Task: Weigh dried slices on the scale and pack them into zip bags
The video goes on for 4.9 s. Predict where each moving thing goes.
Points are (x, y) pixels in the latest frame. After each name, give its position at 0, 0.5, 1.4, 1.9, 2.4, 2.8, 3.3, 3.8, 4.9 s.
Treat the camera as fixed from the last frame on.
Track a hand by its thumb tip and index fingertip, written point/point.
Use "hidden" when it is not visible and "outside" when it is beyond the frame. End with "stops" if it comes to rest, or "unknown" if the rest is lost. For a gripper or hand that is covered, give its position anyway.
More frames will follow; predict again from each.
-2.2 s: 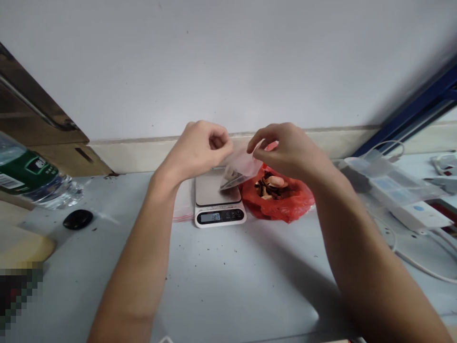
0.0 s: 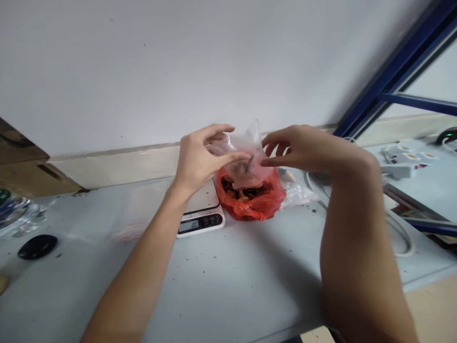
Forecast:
clear zip bag: (243, 157) (231, 139) (163, 153) (119, 213) (143, 214) (136, 209) stops
clear zip bag: (328, 174) (328, 174) (328, 174) (328, 174) (328, 174) (328, 174) (328, 174) (353, 165) (221, 166)
left hand: (251, 155)/(235, 133) (211, 119)/(196, 124) (146, 142)/(143, 140) (111, 177)/(119, 168) (151, 205)/(164, 187) (168, 184)/(177, 163) (254, 179)/(258, 188) (261, 178)/(264, 187) (216, 157)/(212, 156)
right hand: (260, 164)/(257, 159) (252, 158)/(255, 146) (200, 153)/(205, 148) (141, 215)/(139, 219) (147, 245)/(144, 242) (207, 183)/(198, 177) (311, 160)/(312, 158) (334, 153)/(330, 151) (223, 164)/(241, 166)

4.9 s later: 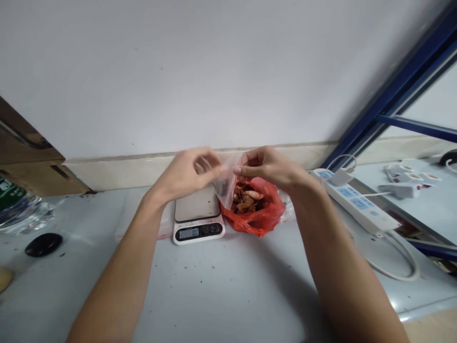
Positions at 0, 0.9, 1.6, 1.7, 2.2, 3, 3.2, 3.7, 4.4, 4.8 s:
clear zip bag: (225, 178) (213, 183) (233, 161) (239, 160) (263, 170) (178, 152) (136, 164) (126, 219) (154, 216) (154, 216)
left hand: (220, 168)/(217, 166) (214, 176)/(208, 185) (207, 145)/(209, 137) (208, 149)/(206, 136) (242, 153)/(251, 142) (186, 142)/(180, 143) (133, 165)/(128, 163) (151, 203)/(157, 199) (196, 186)/(201, 177) (238, 185)/(241, 187)
right hand: (227, 175)/(243, 178) (230, 180)/(240, 183) (243, 184)/(236, 137) (254, 185)/(242, 147) (267, 179)/(266, 173) (234, 172)/(242, 168) (195, 166)/(196, 166) (144, 243)/(141, 245) (260, 161)/(256, 161) (292, 181)/(296, 176)

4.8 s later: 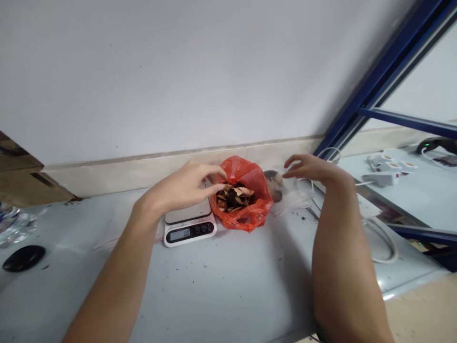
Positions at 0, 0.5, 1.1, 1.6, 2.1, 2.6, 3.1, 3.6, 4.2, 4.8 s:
clear zip bag: (289, 191) (245, 157) (184, 163) (191, 182) (195, 182) (206, 175) (216, 161) (228, 168) (183, 148) (112, 221)
left hand: (224, 185)/(228, 186) (223, 150)/(222, 131) (170, 138)/(162, 141) (203, 185)/(201, 199) (184, 178)/(186, 184) (206, 164)/(208, 174) (202, 150)/(190, 134) (232, 151)/(233, 147) (163, 144)/(153, 129) (105, 191)/(116, 190)
right hand: (280, 177)/(283, 172) (250, 154)/(272, 135) (217, 171)/(226, 173) (187, 184)/(208, 186) (211, 184)/(220, 189) (213, 187)/(208, 185) (249, 190)/(249, 193) (244, 189)/(240, 172) (220, 159)/(229, 156) (131, 235)/(129, 241)

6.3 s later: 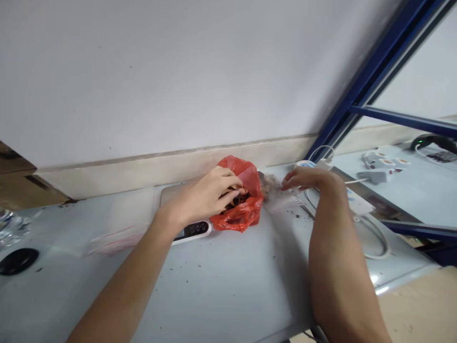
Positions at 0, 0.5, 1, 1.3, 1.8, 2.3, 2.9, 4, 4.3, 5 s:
clear zip bag: (280, 191) (265, 147) (188, 169) (180, 188) (177, 194) (181, 191) (190, 179) (217, 138) (165, 149) (113, 225)
left hand: (239, 190)/(242, 199) (229, 158)/(221, 132) (173, 154)/(165, 132) (195, 174)/(189, 183) (191, 189)/(191, 198) (184, 191)/(186, 198) (182, 157)/(186, 159) (197, 126)/(198, 123) (140, 150)/(138, 154) (119, 205)/(132, 201)
right hand: (277, 185)/(284, 186) (278, 127)/(293, 119) (214, 184)/(220, 195) (190, 194)/(204, 199) (184, 197)/(201, 201) (206, 186)/(214, 193) (206, 190)/(192, 165) (235, 178)/(235, 168) (200, 161)/(207, 158) (133, 241)/(132, 247)

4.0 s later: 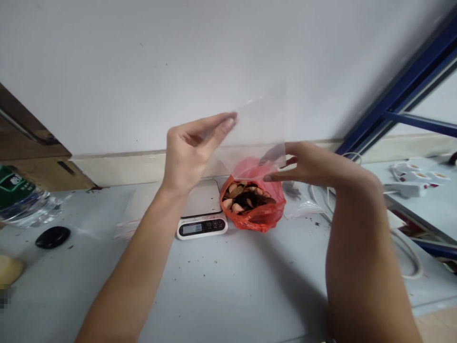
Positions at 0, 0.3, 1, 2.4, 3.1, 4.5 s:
clear zip bag: (253, 135) (193, 143) (136, 213) (161, 216) stops
clear zip bag: (301, 199) (301, 199) hidden (302, 194) (260, 177) (212, 189)
left hand: (233, 121)/(233, 119) (171, 143)/(167, 147) (143, 194)/(153, 192) (267, 205)/(260, 217) (243, 146)/(237, 143) (220, 183)/(220, 192)
right hand: (261, 177)/(259, 167) (229, 157)/(235, 155) (153, 229)/(151, 235) (296, 186)/(299, 186) (259, 169)/(266, 165) (221, 187)/(233, 175)

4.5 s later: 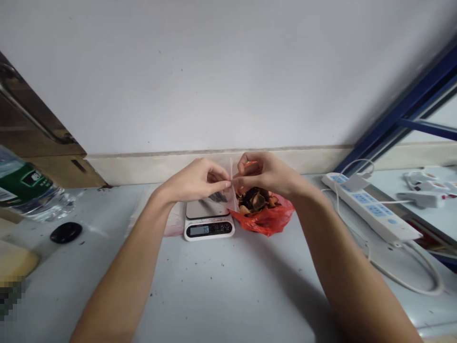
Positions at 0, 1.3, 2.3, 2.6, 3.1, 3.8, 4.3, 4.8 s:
clear zip bag: (224, 191) (230, 180) (261, 161) (268, 162) (247, 129) (150, 210) (164, 208) (165, 213)
left hand: (230, 185)/(230, 194) (230, 172)/(229, 183) (255, 154)/(258, 147) (259, 144)/(269, 142) (206, 115)/(217, 121) (145, 188)/(136, 191) (163, 203)/(171, 190) (175, 202)/(182, 184)
right hand: (232, 190)/(244, 178) (247, 176)/(236, 179) (281, 180)/(284, 175) (275, 179)/(274, 163) (254, 168)/(257, 168) (156, 216)/(152, 222) (159, 234)/(157, 232) unknown

